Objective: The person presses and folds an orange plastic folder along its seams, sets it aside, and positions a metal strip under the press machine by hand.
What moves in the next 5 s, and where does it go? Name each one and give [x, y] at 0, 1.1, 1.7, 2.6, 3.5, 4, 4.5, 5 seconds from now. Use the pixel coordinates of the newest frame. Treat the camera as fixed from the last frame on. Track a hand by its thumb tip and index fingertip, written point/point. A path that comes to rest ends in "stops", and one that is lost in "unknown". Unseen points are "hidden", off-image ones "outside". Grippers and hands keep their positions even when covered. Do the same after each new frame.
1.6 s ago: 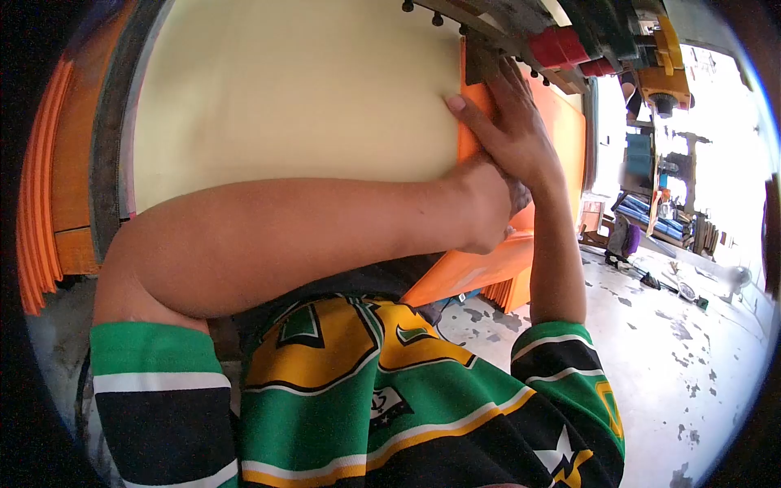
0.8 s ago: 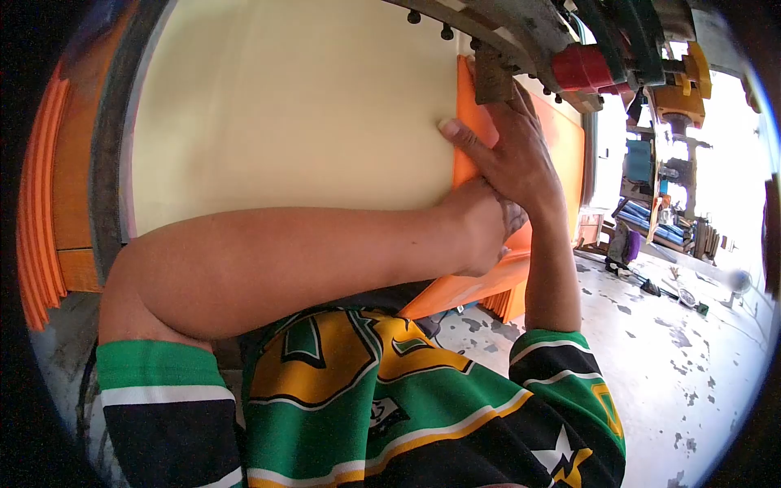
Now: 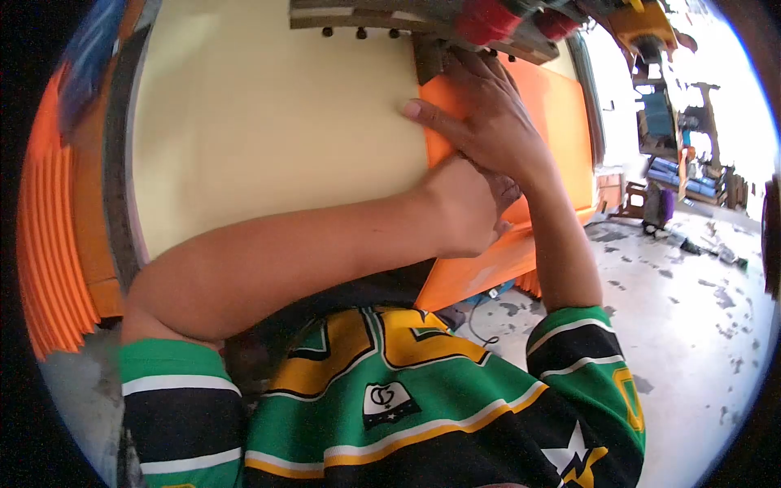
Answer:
orange plastic folder: [519, 213] [518, 208] [503, 214] [498, 212] [508, 209] [496, 208] [492, 209] [504, 194]
left hand: [500, 229]/[516, 180] [461, 202]/[490, 173] [447, 206]/[476, 151] [446, 203]/[475, 150] [453, 204]/[475, 150] [445, 201]/[447, 155] [410, 136]/[395, 66] [414, 148]/[400, 91]
right hand: [411, 110]/[443, 54] [451, 101]/[447, 55] [469, 104]/[470, 56] [452, 102]/[445, 58] [466, 100]/[458, 49] [449, 89]/[447, 46] [447, 89]/[449, 53] [559, 124]/[560, 117]

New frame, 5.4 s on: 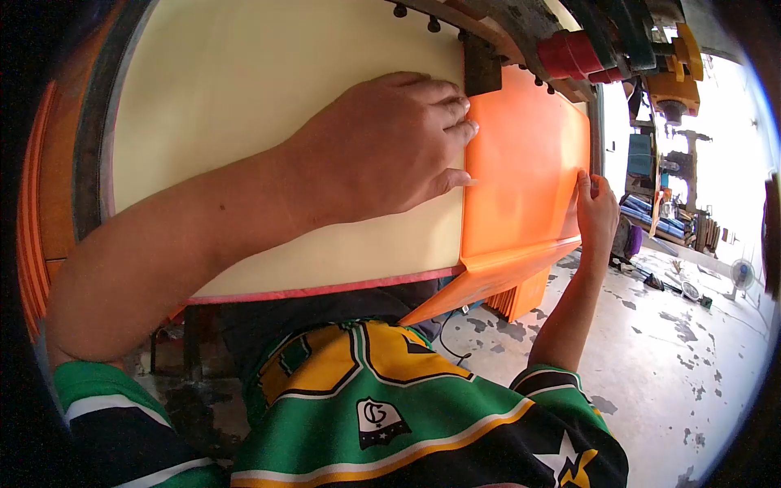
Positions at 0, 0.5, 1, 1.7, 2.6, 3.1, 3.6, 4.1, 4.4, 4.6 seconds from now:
orange plastic folder: [522, 213] [520, 215] [516, 217] [534, 249] [505, 236] [512, 242] [512, 243] [537, 244] [528, 255] [520, 258]
left hand: [450, 179]/[464, 121] [448, 198]/[468, 138] [443, 199]/[470, 140] [450, 205]/[488, 159] [459, 208]/[493, 169] [457, 211]/[489, 170] [457, 213]/[490, 171] [455, 225]/[488, 179] [449, 249]/[478, 203] [452, 262]/[470, 215]
right hand: [584, 172]/[591, 179] [579, 165]/[589, 181] [579, 168]/[589, 185] [501, 154]/[519, 112] [471, 113]/[473, 72] [491, 120]/[499, 66] [496, 125]/[498, 74] [489, 139]/[501, 85] [486, 153]/[494, 90] [485, 161]/[495, 98]

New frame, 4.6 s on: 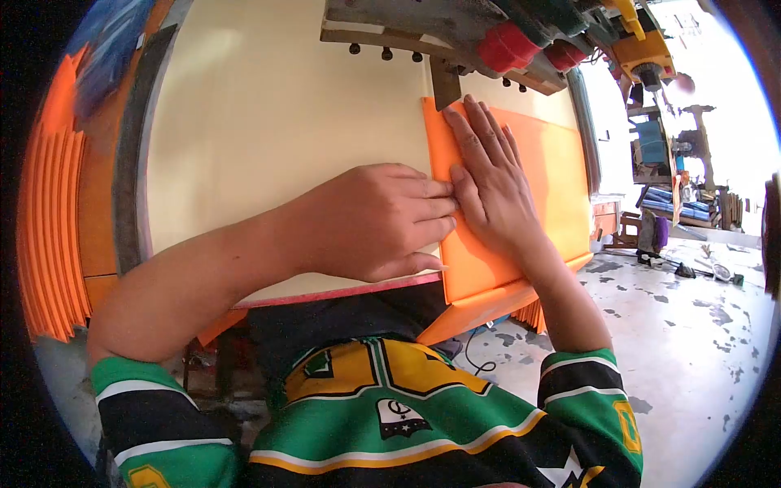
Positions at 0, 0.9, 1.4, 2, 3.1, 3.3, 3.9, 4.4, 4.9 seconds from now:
orange plastic folder: [503, 256] [500, 237] [496, 242] [503, 249] [507, 262] [507, 260] [504, 238] [499, 223] [501, 243]
left hand: [433, 266]/[448, 221] [438, 268]/[448, 227] [438, 268]/[450, 226] [440, 270]/[454, 230] [431, 289]/[459, 253] [432, 286]/[458, 250] [440, 261]/[456, 218] [438, 243]/[453, 185] [434, 255]/[452, 208]
right hand: [460, 170]/[458, 110] [465, 174]/[460, 115] [464, 175]/[458, 115] [467, 179]/[463, 123] [459, 189]/[473, 129] [464, 185]/[474, 126] [465, 146]/[473, 102] [467, 102]/[466, 75] [473, 160]/[471, 117]

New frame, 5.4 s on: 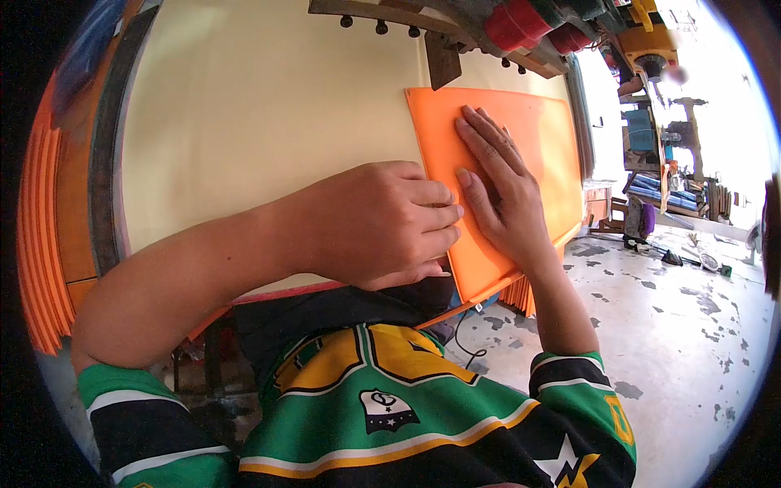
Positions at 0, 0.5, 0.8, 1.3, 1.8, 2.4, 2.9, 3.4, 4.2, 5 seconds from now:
orange plastic folder: [500, 244] [509, 215] [519, 200] [557, 223] [608, 356] [680, 372] [701, 383] [710, 408] [697, 396] [583, 438]
left hand: [430, 266]/[448, 235] [429, 264]/[448, 231] [431, 254]/[457, 230] [435, 246]/[492, 216] [514, 261]/[593, 163] [748, 306]/[758, 219] unknown
right hand: [465, 172]/[463, 123] [466, 212]/[470, 158] [445, 288]/[476, 219] [504, 302]/[517, 251] [632, 361]/[657, 330] [720, 346]/[723, 310] [735, 336]/[740, 308] [742, 338]/[750, 316] [731, 293]/[737, 269] [630, 293]/[621, 268]

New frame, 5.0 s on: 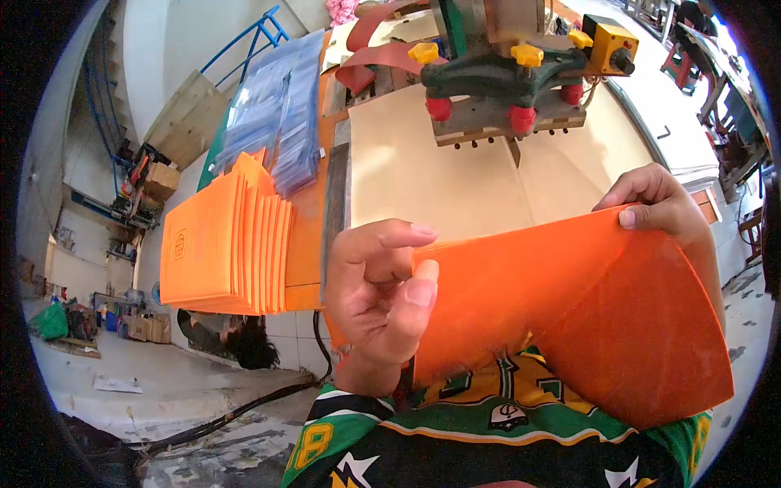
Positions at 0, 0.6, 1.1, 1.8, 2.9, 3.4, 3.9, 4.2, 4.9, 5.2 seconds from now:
orange plastic folder: [574, 299] [572, 297] [568, 297] [567, 298] [561, 301] [550, 288] [490, 256] [449, 198] [400, 260] [410, 245]
left hand: [419, 270]/[392, 221] [415, 283]/[391, 242] [411, 285]/[386, 247] [406, 287]/[377, 249] [396, 274]/[366, 242] [385, 269]/[392, 256] [217, 269]/[230, 236] [168, 266]/[189, 235] [361, 191]/[328, 189] [401, 204]/[374, 187]
right hand: [622, 221]/[607, 209] [618, 224]/[606, 209] [617, 225]/[602, 212] [616, 226]/[600, 215] [609, 224]/[594, 212] [612, 191]/[576, 198] [739, 223]/[666, 223] [627, 266]/[623, 218] [447, 287]/[434, 249] [458, 278]/[442, 240]

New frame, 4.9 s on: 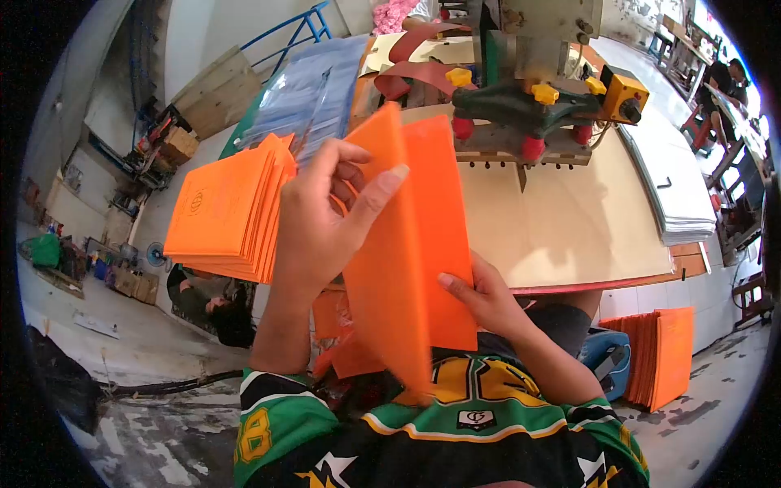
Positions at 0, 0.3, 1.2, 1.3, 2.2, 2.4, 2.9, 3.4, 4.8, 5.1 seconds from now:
orange plastic folder: [409, 244] [417, 239] [430, 237] [430, 241] [427, 247] [428, 248] [426, 251] [427, 250] [424, 257] [424, 257]
left hand: [393, 174]/[364, 169] [418, 197]/[398, 179] [317, 238]/[313, 220] [317, 240]/[317, 222] [315, 253]/[316, 228] [313, 254]/[316, 231] [314, 258]/[315, 236] [312, 256]/[318, 236] [313, 269]/[313, 243] [311, 269]/[314, 244]
right hand: [443, 281]/[437, 246] [454, 275]/[446, 241] [488, 298]/[480, 284] [486, 298]/[478, 283] [486, 307]/[472, 268] [487, 304]/[478, 284] [486, 310]/[472, 275] [485, 305]/[476, 287] stops

